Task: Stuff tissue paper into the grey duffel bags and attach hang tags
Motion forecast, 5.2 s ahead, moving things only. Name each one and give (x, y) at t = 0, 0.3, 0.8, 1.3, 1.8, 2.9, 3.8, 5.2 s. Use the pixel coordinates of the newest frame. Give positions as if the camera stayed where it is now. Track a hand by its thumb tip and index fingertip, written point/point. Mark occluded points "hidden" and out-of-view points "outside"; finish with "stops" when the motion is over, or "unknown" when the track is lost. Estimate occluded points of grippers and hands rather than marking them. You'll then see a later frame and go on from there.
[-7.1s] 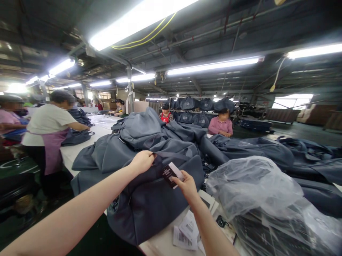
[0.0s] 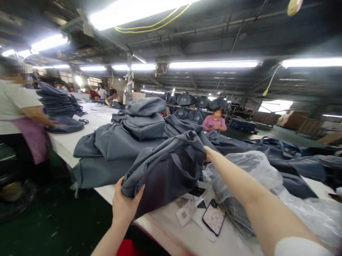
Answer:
grey duffel bag: (166, 172) (155, 172) (159, 179) (160, 180) (177, 181) (171, 186) (165, 177) (155, 173)
left hand: (139, 183)/(122, 176) (130, 192)/(117, 186) (131, 210)/(120, 196) (119, 180)/(119, 173) (157, 198)/(159, 186) (187, 149)/(190, 141) (113, 188)/(118, 187) (154, 196)/(150, 183)

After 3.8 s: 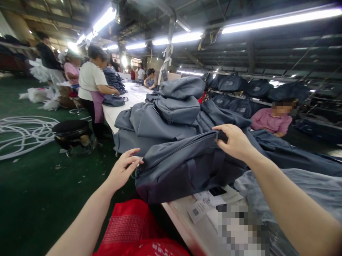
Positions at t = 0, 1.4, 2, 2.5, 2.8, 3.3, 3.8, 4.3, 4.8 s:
grey duffel bag: (190, 167) (179, 160) hidden hidden hidden (182, 166) (177, 162) (178, 164) (180, 163)
folded grey shoulder strap: hidden hidden hidden (239, 162) (239, 155) (235, 81) (152, 150) (167, 151) (159, 171)
left hand: (139, 161)/(143, 162) (175, 182)/(172, 167) unknown
right hand: (217, 139)/(211, 130) (216, 203)/(215, 200) (231, 162)/(231, 163) (227, 163)/(229, 162) (242, 154)/(244, 155) (203, 101)/(191, 111) (148, 158)/(144, 160) (162, 157)/(168, 154) (168, 166)/(171, 162)

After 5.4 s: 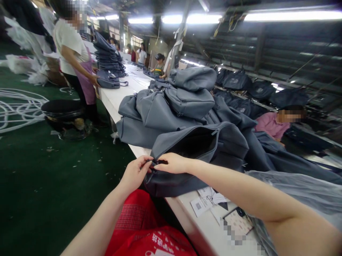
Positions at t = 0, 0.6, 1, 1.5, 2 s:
left hand: (151, 162)/(152, 160) (142, 164)/(143, 167) (148, 167)/(146, 170) (151, 172)/(149, 176) (148, 169)/(145, 172)
right hand: (156, 168)/(155, 167) (170, 158)/(169, 161) (163, 165)/(161, 165) (153, 167)/(153, 168) (160, 166)/(162, 160)

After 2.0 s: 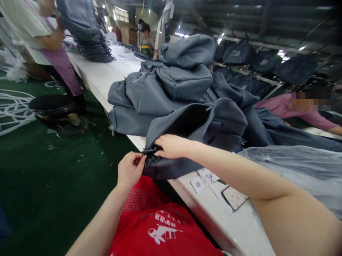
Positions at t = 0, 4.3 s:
grey duffel bag: (195, 137) (195, 146)
left hand: (144, 156)/(142, 160) (233, 218)/(230, 206)
right hand: (156, 153)/(158, 146) (256, 225)/(233, 210)

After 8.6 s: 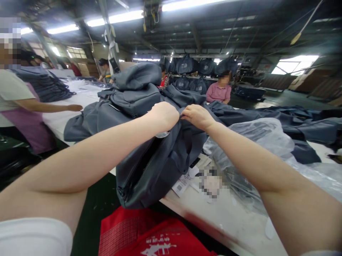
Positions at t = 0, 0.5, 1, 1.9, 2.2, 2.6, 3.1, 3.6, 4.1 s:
black and white hang tags: (184, 181) (184, 181) (184, 181) (184, 181) (184, 181) (185, 181) (215, 173) (216, 178) (209, 178)
white tissue paper: (162, 133) (79, 192) (144, 227) (173, 204) (170, 232) (165, 223) hidden hidden hidden
left hand: (172, 119)/(170, 123) (97, 198)/(106, 199) (153, 225)/(153, 227) (170, 205)/(176, 201) (173, 235)/(176, 237) (165, 217)/(170, 222) (194, 183)/(192, 194) (211, 189)/(207, 167) (207, 191)/(212, 179)
right hand: (182, 118)/(183, 115) (179, 117)/(180, 115) (186, 144)/(184, 143) (170, 222)/(166, 228) (188, 190)/(185, 189) (191, 175)/(191, 176) (229, 164)/(227, 167) (231, 176)/(229, 181) (220, 177)/(216, 183)

